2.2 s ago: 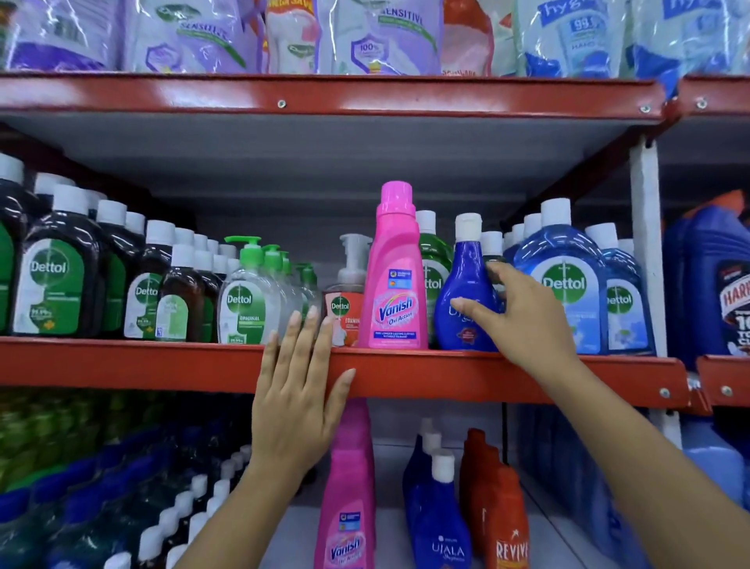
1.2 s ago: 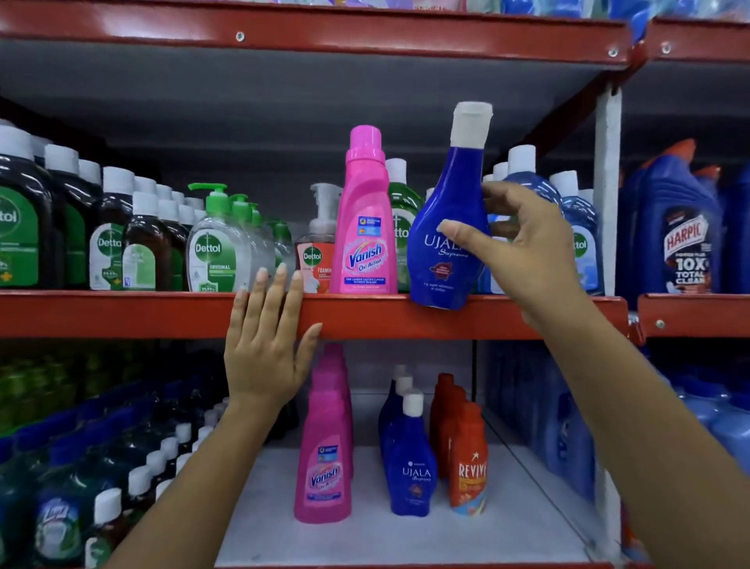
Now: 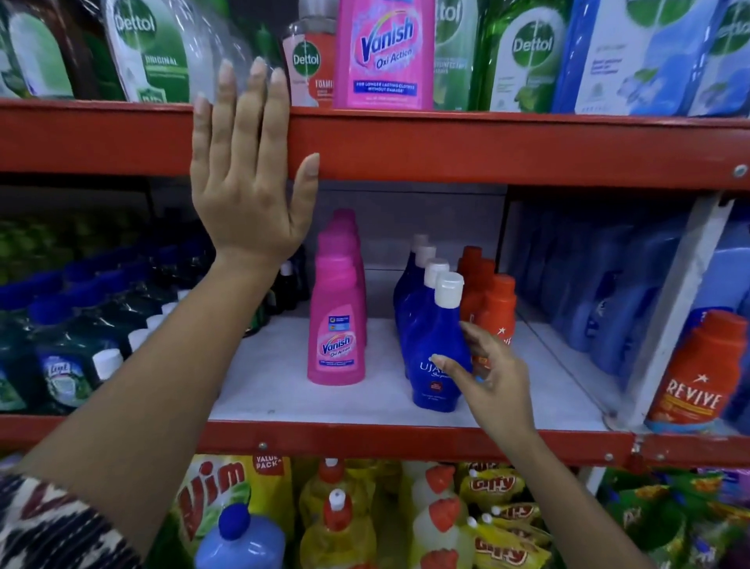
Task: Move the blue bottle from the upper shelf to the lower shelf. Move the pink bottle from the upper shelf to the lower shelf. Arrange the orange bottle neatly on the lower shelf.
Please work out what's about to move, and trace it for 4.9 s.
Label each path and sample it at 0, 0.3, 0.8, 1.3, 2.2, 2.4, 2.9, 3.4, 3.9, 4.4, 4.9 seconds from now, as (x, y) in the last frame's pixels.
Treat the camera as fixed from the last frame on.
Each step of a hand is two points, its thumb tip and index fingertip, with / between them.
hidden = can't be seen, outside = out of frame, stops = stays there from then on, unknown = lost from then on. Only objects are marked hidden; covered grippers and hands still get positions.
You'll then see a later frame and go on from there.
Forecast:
pink Vanish bottle: (386, 29) (386, 29) (386, 29) (386, 29) outside outside (396, 242) (348, 325) (347, 344) stops
left hand: (303, 143)/(260, 70) (304, 145)/(262, 71) (304, 147)/(264, 75) (306, 157)/(267, 88) (304, 154)/(263, 82) (305, 157)/(265, 83) (305, 161)/(265, 88) (303, 162)/(266, 90) (303, 161)/(264, 89) (301, 161)/(262, 83) (295, 161)/(256, 85)
right hand: (437, 358)/(453, 322) (438, 356)/(459, 322) (454, 258)/(499, 187) outside outside outside (393, 284)/(411, 247) (343, 356)/(365, 326) (344, 369)/(365, 339) (463, 376)/(502, 320) (680, 374)/outside

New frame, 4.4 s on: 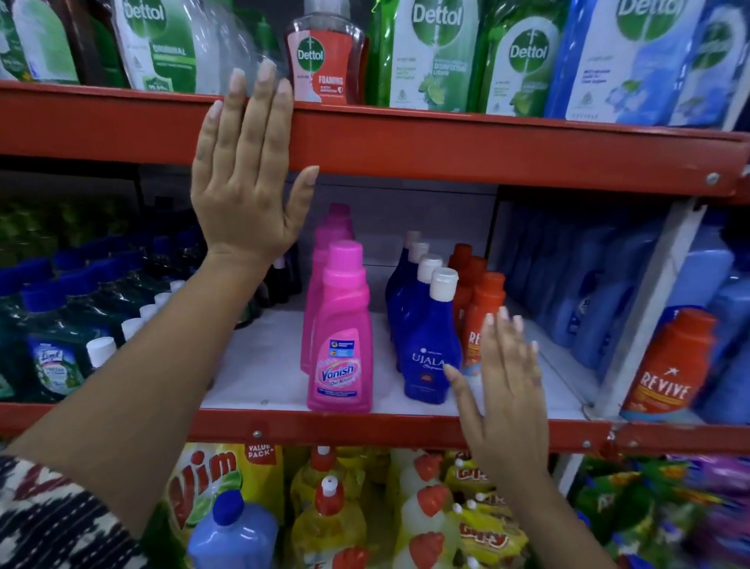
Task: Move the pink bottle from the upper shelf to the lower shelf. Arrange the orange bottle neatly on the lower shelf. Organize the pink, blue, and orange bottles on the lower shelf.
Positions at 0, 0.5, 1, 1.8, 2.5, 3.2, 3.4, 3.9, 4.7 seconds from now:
pink Vanish bottle: (341, 334) (341, 334) (341, 334) (341, 334) (341, 334) (344, 332) (340, 330) (322, 327) (326, 328)
orange Revive bottle: (668, 368) (668, 368) (682, 371) (545, 354) (507, 354) stops
left hand: (304, 155)/(269, 77) (299, 154)/(264, 78) (299, 157)/(263, 78) (303, 157)/(264, 77) (309, 155)/(269, 76) (329, 365)/(316, 341) (325, 365)/(314, 342) (307, 363)/(299, 342) (315, 363)/(304, 346)
right hand: (454, 367)/(492, 314) (654, 367)/(731, 353) (651, 374)/(690, 361) (528, 371)/(550, 337) (492, 364)/(526, 334) (345, 367)/(371, 336) (343, 364)/(366, 336) (328, 363)/(348, 335) (339, 374)/(354, 333)

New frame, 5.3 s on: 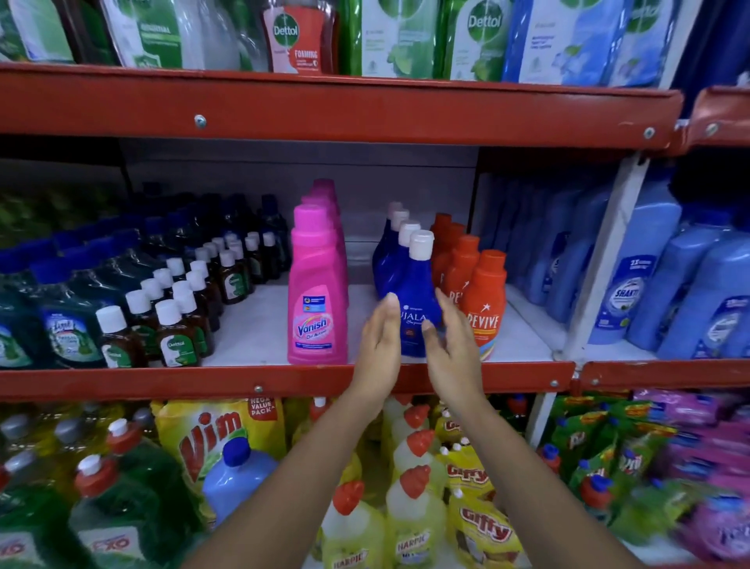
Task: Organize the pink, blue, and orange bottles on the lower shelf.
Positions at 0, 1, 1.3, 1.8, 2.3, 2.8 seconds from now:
blue Ujala bottle with white cap: (414, 300) (420, 309) (438, 310) stops
orange Revive bottle: (483, 304) (483, 304) (483, 304) (489, 305) (489, 307) (528, 306)
left hand: (397, 297)/(405, 290) (376, 295)/(411, 298) (394, 297)/(409, 285) (482, 282)/(491, 288) (480, 291)/(502, 298) (531, 196)/(498, 163)
right hand: (428, 321)/(436, 288) (432, 335)/(430, 293) (456, 330)/(453, 289) (509, 311)/(503, 280) (502, 321)/(497, 283) (632, 180)/(644, 123)

